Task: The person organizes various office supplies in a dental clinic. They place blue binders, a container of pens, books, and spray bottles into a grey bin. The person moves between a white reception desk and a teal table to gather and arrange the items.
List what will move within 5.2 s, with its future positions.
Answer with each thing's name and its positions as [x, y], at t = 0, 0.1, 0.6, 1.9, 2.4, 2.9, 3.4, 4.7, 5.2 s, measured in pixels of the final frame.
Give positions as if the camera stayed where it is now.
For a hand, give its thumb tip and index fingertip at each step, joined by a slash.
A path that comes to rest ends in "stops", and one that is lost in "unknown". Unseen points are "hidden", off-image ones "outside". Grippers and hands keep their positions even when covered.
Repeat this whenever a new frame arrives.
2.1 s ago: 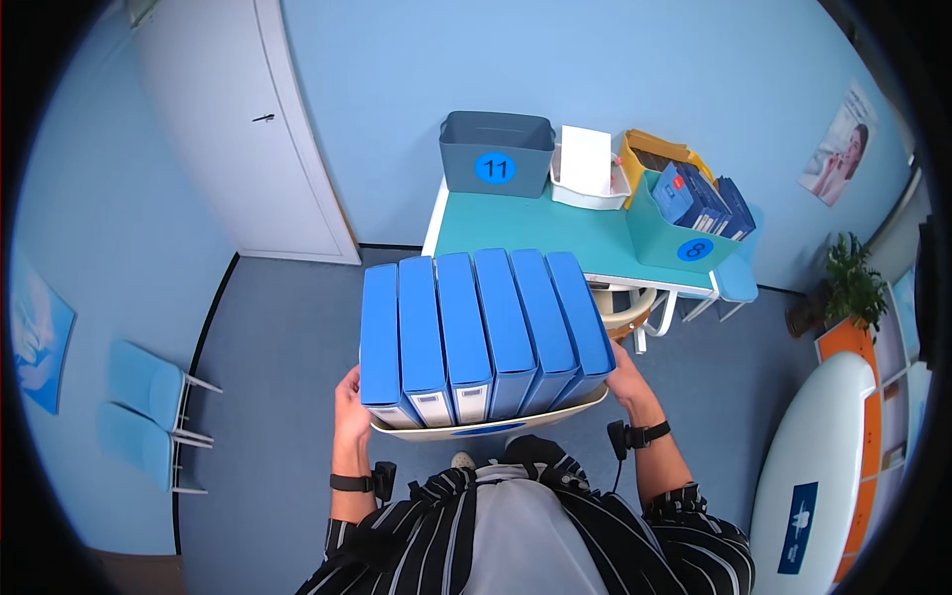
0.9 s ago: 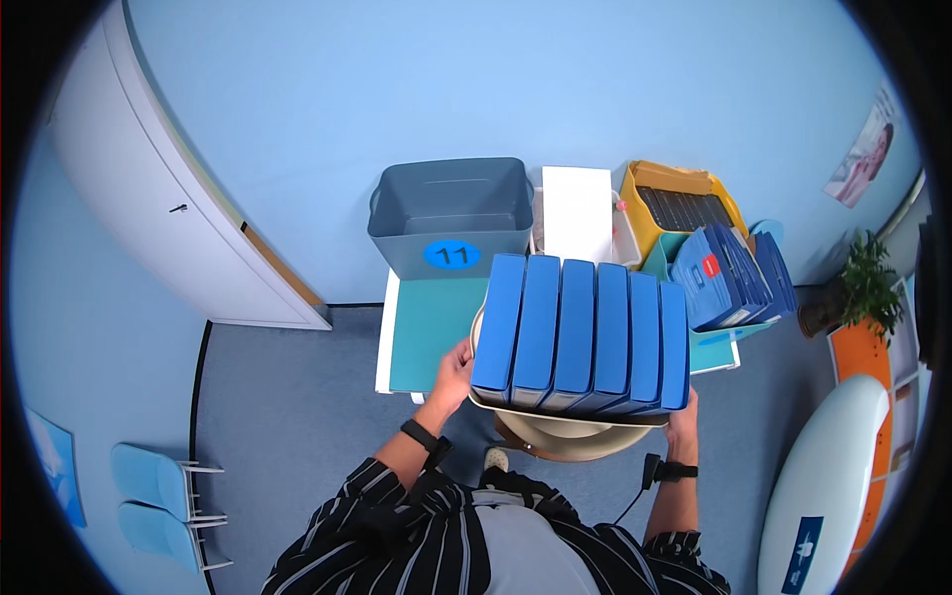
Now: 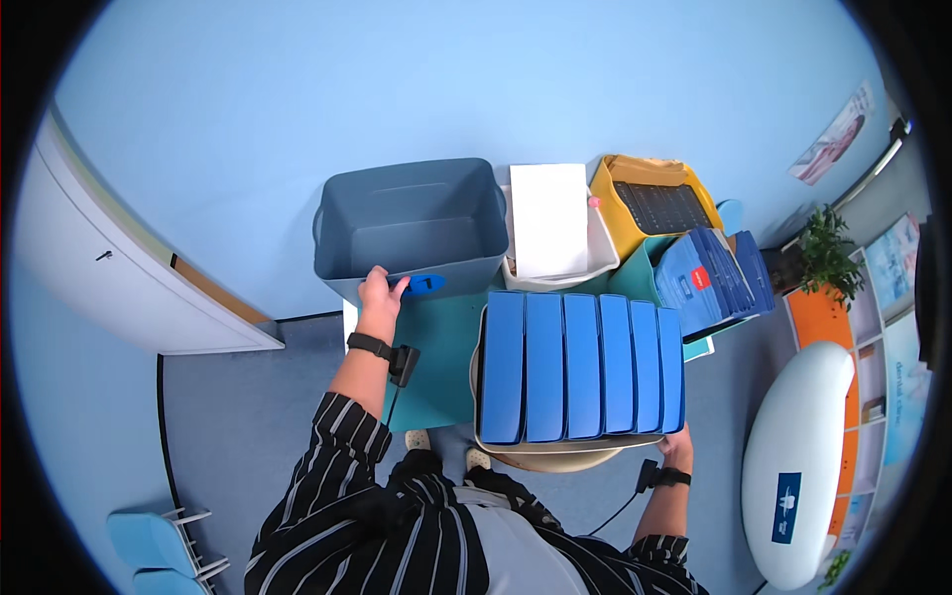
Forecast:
beige bin 25 with blue box files: [577, 372] [575, 374] [482, 349] [416, 267] [417, 226] [420, 209] stops
grey bin labeled 11: [411, 231] [398, 240] [239, 350] [243, 387] [254, 375] [259, 371] [342, 393] [601, 556] outside
left hand: [380, 267]/[383, 269] [363, 287]/[367, 282] [244, 425]/[245, 418] [245, 460]/[247, 453] [249, 454]/[249, 450] [252, 452]/[250, 446] [304, 469]/[305, 460] [485, 511]/[500, 485] [670, 547]/[687, 526]
right hand: [663, 404]/[655, 402] [659, 407]/[651, 405] [582, 379]/[576, 369] [437, 314]/[455, 313] [435, 260]/[452, 259] [456, 281]/[463, 265] [496, 395]/[495, 389] outside outside

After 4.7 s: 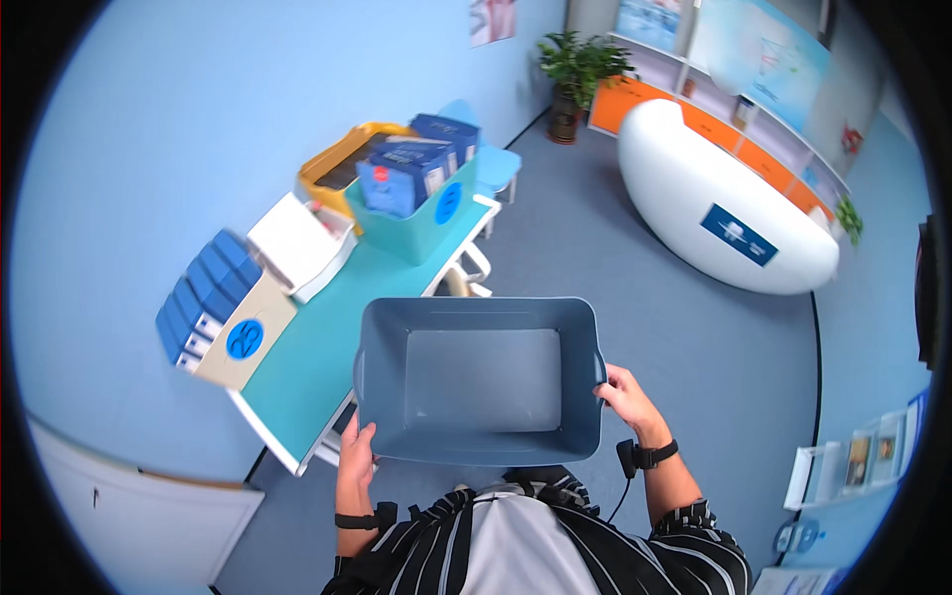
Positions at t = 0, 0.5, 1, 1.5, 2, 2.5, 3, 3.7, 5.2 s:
grey bin labeled 11: [479, 379] [657, 339] [695, 331] [680, 268] [662, 192] [642, 145] [600, 117] [586, 89] [626, 74]
left hand: [373, 425]/[370, 402] [563, 327]/[563, 303] [626, 297]/[630, 283] [616, 243]/[615, 234] [603, 187]/[600, 178] [593, 150]/[586, 142] [556, 127]/[550, 122] [544, 92]/[541, 88] [596, 59]/[599, 60]
right hand: [596, 389]/[588, 385] [719, 395]/[714, 391] [744, 381]/[746, 389] [731, 317]/[731, 318] [713, 232]/[711, 236] [688, 179]/[687, 181] [646, 136]/[646, 140] [628, 109]/[626, 111] [650, 88]/[648, 89]

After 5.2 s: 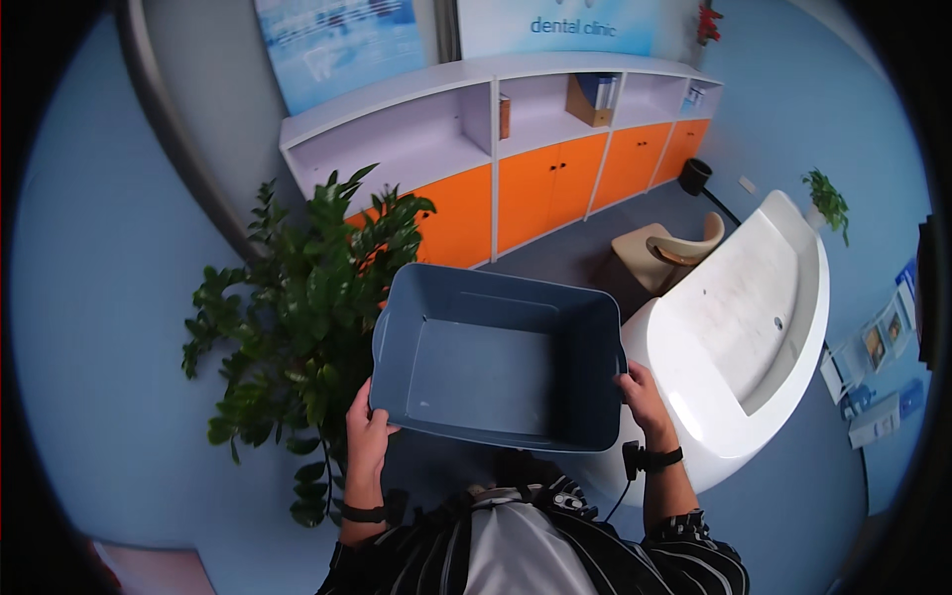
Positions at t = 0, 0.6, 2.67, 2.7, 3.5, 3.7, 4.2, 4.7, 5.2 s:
grey bin labeled 11: [497, 357] [559, 237] [745, 305] [746, 304] [757, 285] stops
cardboard holder with blue binders: [592, 98] [592, 98] [592, 98] [592, 98] [592, 98] [592, 98] [592, 98] [599, 113] [601, 119]
left hand: [384, 405]/[380, 377] [453, 243]/[445, 221] [550, 165]/[550, 172] [554, 164]/[554, 171] [614, 153]/[615, 158] [601, 146]/[600, 151] [585, 118]/[574, 121] [581, 125]/[574, 123] [590, 141]/[588, 143]
right hand: [618, 377]/[609, 375] [644, 293]/[638, 286] [739, 345]/[733, 347] [739, 343]/[734, 346] [725, 311]/[717, 312] [699, 270]/[695, 275] [676, 196]/[680, 202] [668, 201]/[673, 208] [665, 188]/[669, 194]

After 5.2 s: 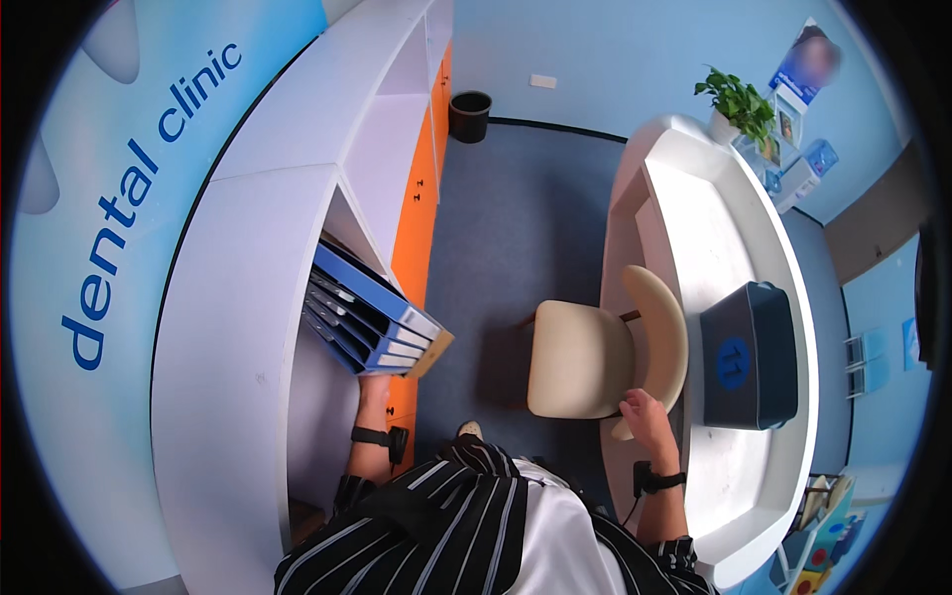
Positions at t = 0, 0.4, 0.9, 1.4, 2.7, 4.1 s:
cardboard holder with blue binders: [375, 315] [537, 329] [778, 340] [822, 340] [788, 394] [783, 404]
left hand: [385, 342]/[376, 331] [511, 376]/[511, 361] [718, 362]/[720, 335] [804, 347]/[806, 326] [785, 370]/[772, 382] [778, 394]/[781, 385]
right hand: [626, 404]/[630, 396] [628, 422]/[632, 408] [732, 450]/[762, 421] [772, 432]/[797, 415] [786, 418]/[784, 409] [777, 427]/[779, 422]

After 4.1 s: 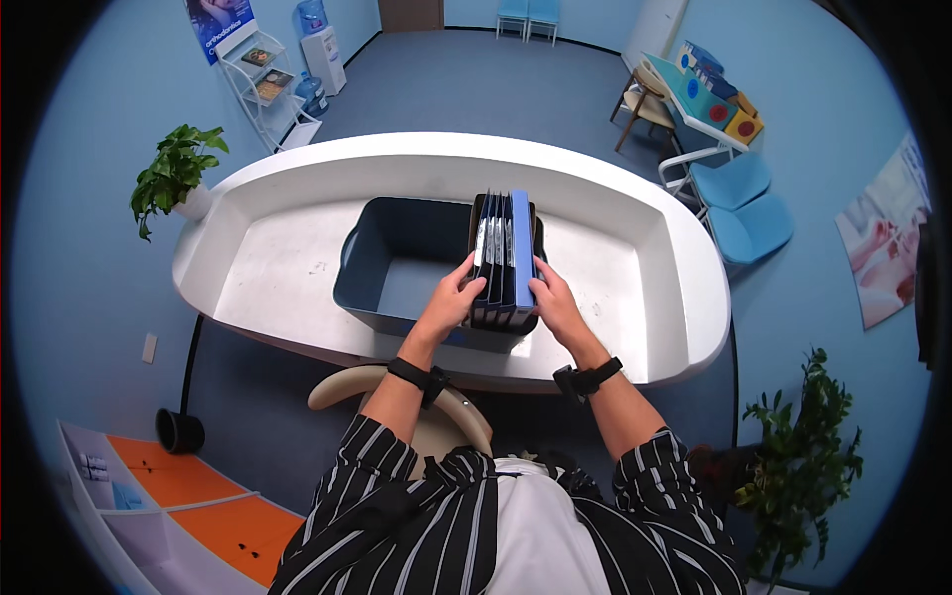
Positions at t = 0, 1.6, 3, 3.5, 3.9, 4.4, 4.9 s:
left hand: [484, 281]/[477, 256] [434, 557]/[416, 553] outside outside [249, 563]/[246, 554] [176, 528]/[178, 521] [138, 475]/[144, 473]
right hand: [532, 281]/[529, 262] [456, 465]/[427, 459] [434, 578]/[404, 575] [322, 507]/[303, 493] [307, 454]/[294, 436] [206, 433]/[198, 416] [170, 357]/[167, 346]

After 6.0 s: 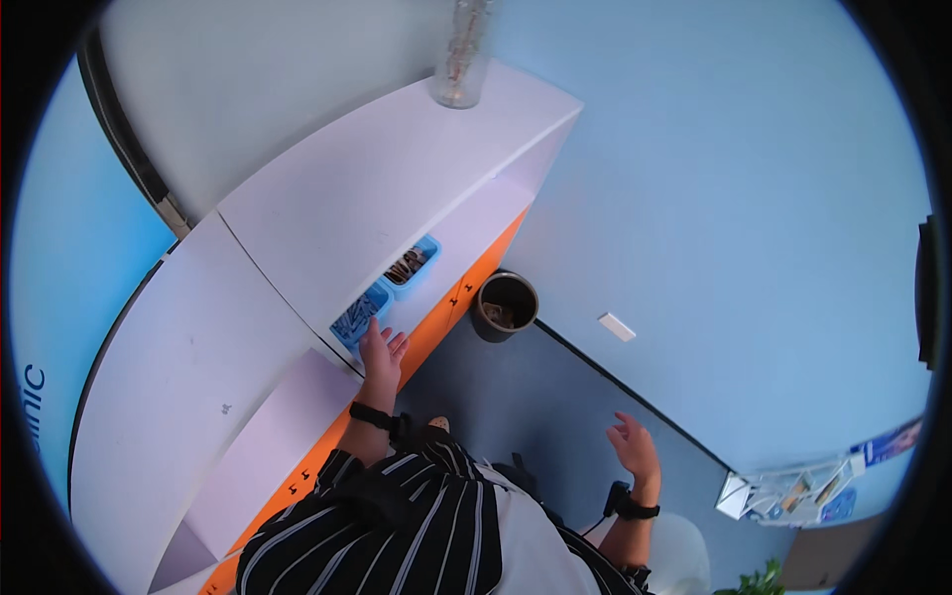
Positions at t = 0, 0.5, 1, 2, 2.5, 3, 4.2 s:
blue basket of pens: [411, 262] [426, 261] [440, 261] [453, 275] [441, 302] [443, 302] [570, 283]
blue basket of small blue items: [359, 318] [358, 355] [382, 330] [443, 280] hidden hidden hidden
left hand: [374, 318]/[380, 326] [363, 332]/[377, 333] [375, 360]/[369, 357] [374, 342]/[400, 334] [400, 341]/[400, 349] [411, 349]/[406, 348] [563, 359]/[552, 367]
right hand: [611, 432]/[619, 414] [473, 318]/[463, 311] [436, 248]/[437, 257] [450, 232]/[442, 239] [435, 255]/[440, 253] [481, 231]/[479, 233] [464, 273]/[461, 290]

